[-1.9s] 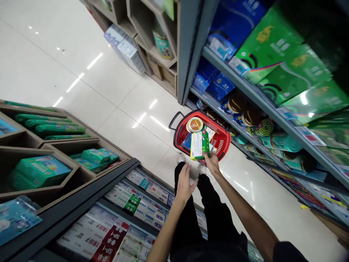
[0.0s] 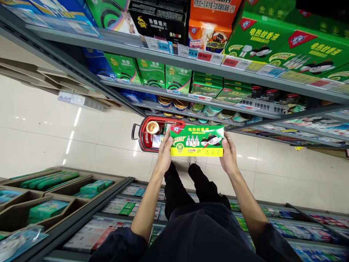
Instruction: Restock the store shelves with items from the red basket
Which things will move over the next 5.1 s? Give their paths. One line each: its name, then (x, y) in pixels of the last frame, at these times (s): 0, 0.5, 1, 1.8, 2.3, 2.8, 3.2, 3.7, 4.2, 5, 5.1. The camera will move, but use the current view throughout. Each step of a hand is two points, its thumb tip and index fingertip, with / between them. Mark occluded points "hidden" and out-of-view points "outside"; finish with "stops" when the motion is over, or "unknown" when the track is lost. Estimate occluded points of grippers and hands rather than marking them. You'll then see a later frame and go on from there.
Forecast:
long green mosquito repellent box: (196, 140) (194, 143) (188, 150) (222, 167) (220, 168) (215, 166) (201, 143) (200, 126) (227, 126) (274, 125) (272, 125)
left hand: (172, 136)/(173, 128) (165, 142)/(165, 132) (161, 151)/(164, 143) (217, 162)/(213, 155) unknown
right hand: (222, 138)/(219, 130) (218, 142)/(214, 133) (224, 151)/(216, 135) (254, 188)/(247, 176) (247, 199)/(242, 182) (243, 187)/(239, 172) (234, 144)/(229, 133) (240, 128)/(231, 114) (285, 135)/(267, 124) (344, 142)/(320, 134) (344, 141)/(321, 129)

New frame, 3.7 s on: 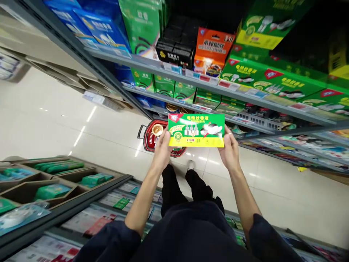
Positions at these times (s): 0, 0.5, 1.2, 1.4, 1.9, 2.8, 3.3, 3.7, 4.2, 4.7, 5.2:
long green mosquito repellent box: (196, 130) (226, 134) (276, 139) (274, 138) outside outside outside (346, 71) (327, 63) (321, 49) (320, 53)
left hand: (169, 130)/(174, 126) (198, 132)/(194, 122) (251, 134)/(241, 124) (251, 134)/(244, 125) (323, 140)/(309, 121) outside (342, 88)/(335, 57) (295, 92)/(289, 69) (288, 79)/(287, 44) unknown
right hand: (225, 134)/(221, 123) (258, 142)/(249, 133) (306, 153)/(292, 146) (306, 152)/(293, 142) outside outside outside outside outside (320, 83)/(344, 62) (311, 92)/(346, 66)

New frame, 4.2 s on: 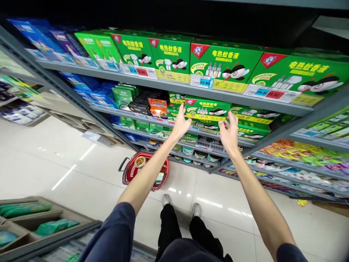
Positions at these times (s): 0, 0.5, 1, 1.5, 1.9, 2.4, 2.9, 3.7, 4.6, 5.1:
long green mosquito repellent box: (207, 110) (212, 103) (210, 105) (211, 105) (212, 106) (212, 105) (208, 107) stops
right hand: (219, 118)/(225, 108) (221, 119)/(227, 108) (222, 124)/(228, 110) (222, 125)/(228, 111) (222, 125)/(227, 111) (223, 122)/(226, 112) (219, 120)/(224, 117) (220, 121)/(221, 121) (223, 123)/(227, 118) (200, 128)/(200, 126)

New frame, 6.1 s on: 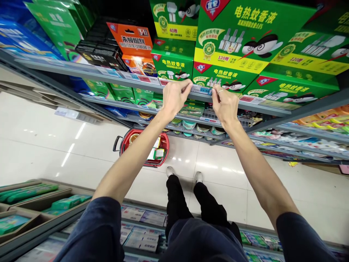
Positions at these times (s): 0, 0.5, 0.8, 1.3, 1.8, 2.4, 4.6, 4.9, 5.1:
small green mosquito repellent box: (159, 154) (159, 154) (159, 154) (159, 154) (159, 154) hidden (157, 153) (154, 153) (149, 160)
left hand: (195, 83)/(191, 90) (196, 83)/(191, 91) (196, 82)/(192, 87) (194, 79)/(191, 86) (176, 176)/(174, 183) (187, 92)/(188, 86) (159, 149)/(149, 149) (148, 149)/(154, 151) (132, 150)/(148, 157)
right hand: (213, 89)/(209, 88) (214, 89)/(212, 87) (211, 86)/(211, 88) (214, 85)/(212, 86) (206, 167)/(204, 166) (212, 91)/(212, 88) (192, 192)/(192, 193) (180, 184)/(181, 184) (155, 159)/(158, 156)

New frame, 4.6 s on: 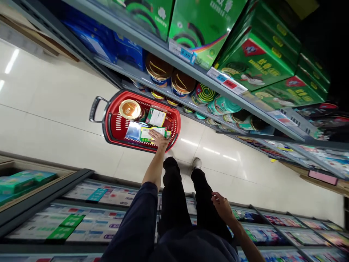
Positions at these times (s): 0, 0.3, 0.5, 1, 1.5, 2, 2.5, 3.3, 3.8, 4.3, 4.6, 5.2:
small green mosquito repellent box: (163, 135) (164, 139) (172, 161) hidden hidden hidden hidden hidden hidden hidden hidden hidden
left hand: (170, 132)/(154, 129) (161, 134)/(166, 137) (152, 144)/(175, 157) unknown
right hand: (213, 195)/(210, 194) (205, 188)/(202, 186) (202, 174)/(197, 161) unknown

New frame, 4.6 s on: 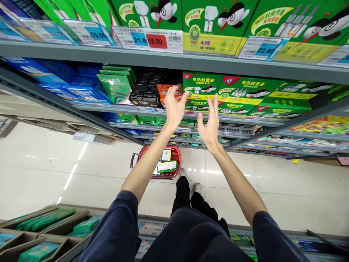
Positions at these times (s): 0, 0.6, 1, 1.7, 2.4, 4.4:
left hand: (189, 91)/(185, 87) (186, 92)/(182, 88) (185, 115)/(184, 111) (187, 111)/(186, 111) (186, 111)/(185, 111) unknown
right hand: (201, 114)/(208, 95) (205, 126)/(209, 112) (203, 117)/(204, 114) (201, 113)/(200, 112) (202, 112)/(200, 110) (207, 194)/(207, 197)

